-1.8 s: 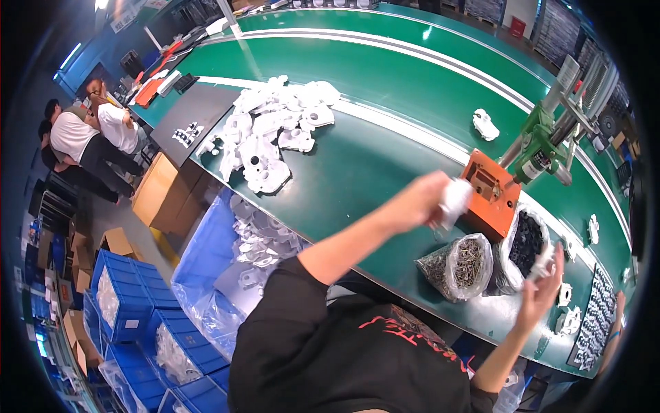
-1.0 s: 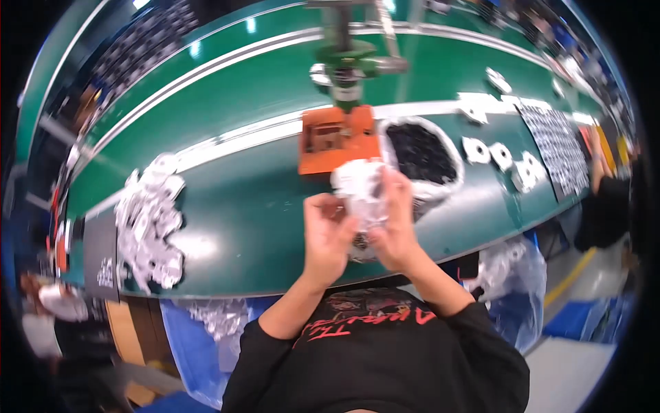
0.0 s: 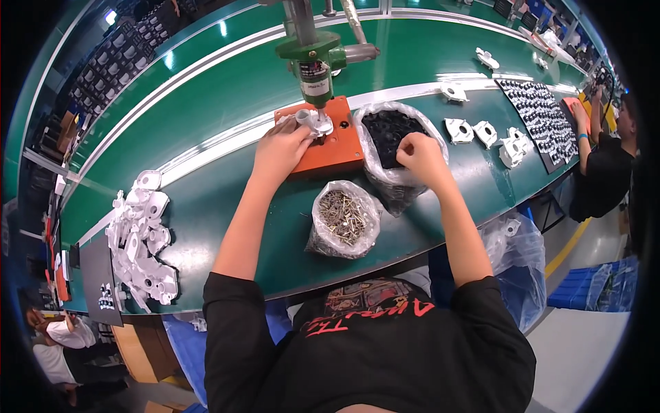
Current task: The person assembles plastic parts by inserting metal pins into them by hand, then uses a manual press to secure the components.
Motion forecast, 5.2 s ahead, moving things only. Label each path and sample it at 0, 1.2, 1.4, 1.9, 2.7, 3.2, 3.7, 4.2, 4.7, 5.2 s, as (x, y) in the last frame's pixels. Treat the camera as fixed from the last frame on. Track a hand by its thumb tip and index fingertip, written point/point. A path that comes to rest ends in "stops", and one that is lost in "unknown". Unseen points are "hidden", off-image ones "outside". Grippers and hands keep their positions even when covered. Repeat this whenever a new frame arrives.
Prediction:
small black plastic cap: (400, 152) (325, 125) stops
small metal pin: hidden hidden hidden hidden hidden hidden (343, 187) (334, 120) stops
left hand: (309, 140)/(303, 135) (300, 141)/(292, 124) (314, 154)/(300, 130) (329, 171)/(305, 136) (338, 167)/(313, 129) (338, 167)/(311, 127) (337, 168)/(311, 133) stops
right hand: (401, 152)/(404, 149) (325, 122)/(328, 114) (325, 124)/(330, 115) (333, 132)/(329, 124) (349, 203)/(346, 196) (352, 220)/(350, 214) (351, 186)/(348, 181) (336, 117)/(339, 118) (331, 116)/(331, 114) (333, 123)/(333, 117)

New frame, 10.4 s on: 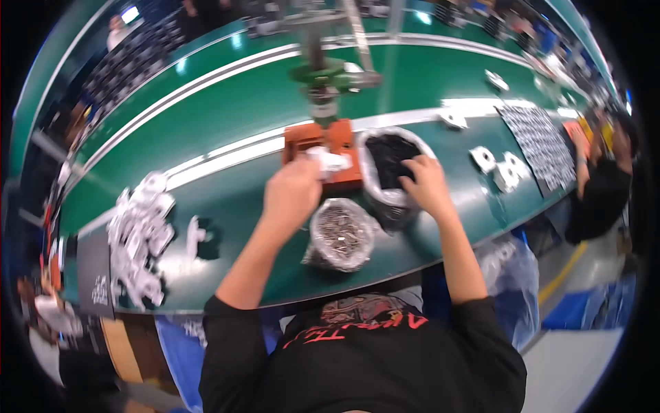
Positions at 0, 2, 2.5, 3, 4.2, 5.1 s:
white plastic housing: (328, 161) (311, 148) stops
left hand: (313, 178)/(314, 172) (322, 163)/(317, 153) stops
right hand: (405, 175)/(405, 160) (334, 148)/(334, 141) (349, 179)/(343, 170) (343, 236)/(340, 229) (339, 141)/(336, 138) (364, 86)/(360, 85)

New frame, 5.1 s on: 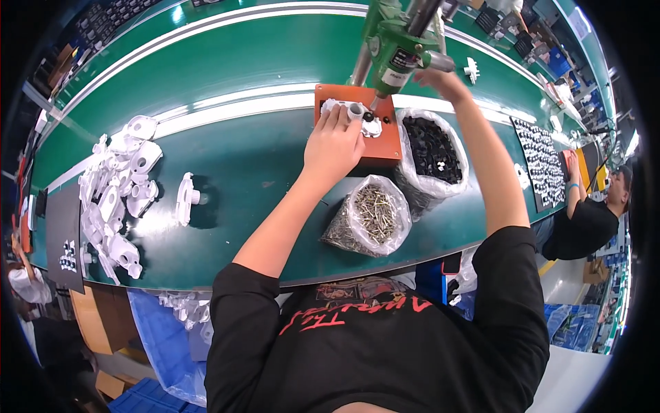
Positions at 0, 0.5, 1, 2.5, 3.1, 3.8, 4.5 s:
white plastic housing: (353, 116) (357, 118) (353, 115) (266, 89) (312, 91) stops
white plastic housing: (187, 198) (187, 198) (187, 198) (187, 198) (196, 190) (383, 186) (398, 173)
white plastic cover: (501, 165) (501, 165) (501, 165) (469, 162) (472, 165) (374, 193) (383, 172)
metal press lever with red knob: (439, 29) outside (473, 112) (435, 35) stops
left hand: (357, 132)/(351, 121) (361, 136)/(356, 120) (354, 134)/(349, 117) (262, 97)/(244, 85) (204, 199)/(185, 179) (341, 155)/(352, 159) (370, 188)/(370, 180)
right hand: (417, 65)/(411, 62) outside (456, 251)/(485, 222) (468, 163)/(475, 153) (469, 173)/(477, 166) (372, 231)/(413, 167) (388, 195)/(417, 152)

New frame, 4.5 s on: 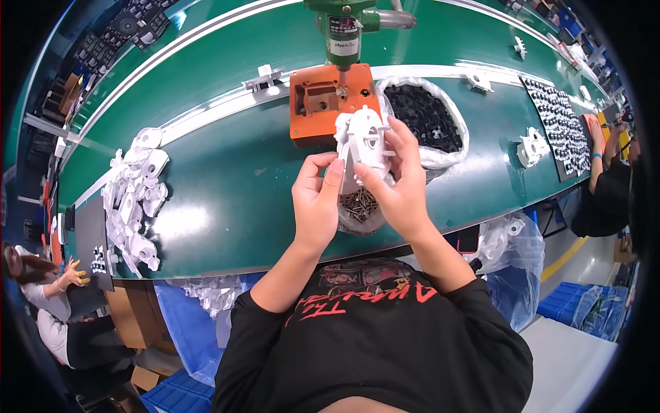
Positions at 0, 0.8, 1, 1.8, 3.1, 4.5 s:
white plastic housing: (353, 142) (344, 114) (314, 94) (331, 96) (322, 95) (322, 94)
small black plastic cap: hidden hidden hidden (433, 126) (339, 92) (339, 92)
left hand: (336, 163)/(340, 156) (354, 139)/(340, 120) (327, 109)/(327, 99) (342, 109)/(339, 100) (335, 115)/(328, 104) (335, 113)/(328, 105)
right hand: (358, 168)/(387, 120) (402, 139)/(415, 93) (428, 129)/(426, 117) (439, 116)/(438, 115) (357, 185)/(355, 178) (351, 86)/(352, 87)

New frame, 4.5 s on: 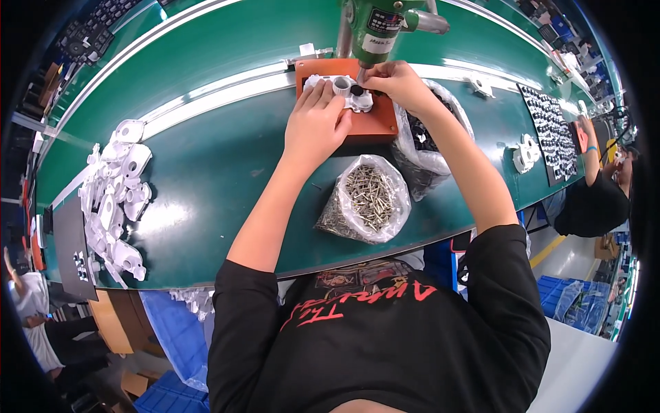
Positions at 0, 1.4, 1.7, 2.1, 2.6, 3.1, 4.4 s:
white plastic housing: (339, 91) (338, 92) (350, 89) (334, 93) (276, 53) (300, 27) (305, 36)
white plastic cover: (482, 87) (482, 87) (482, 87) (482, 87) (482, 87) (478, 85) (378, 199)
metal press lever with red knob: (430, 7) outside (438, 8) (494, 68) outside stops
left hand: (345, 111)/(337, 101) (342, 113)/(336, 105) (345, 112)/(338, 105) (341, 109)/(325, 82) (286, 47)/(280, 51) (284, 15)/(259, 12) (274, 110)/(318, 145)

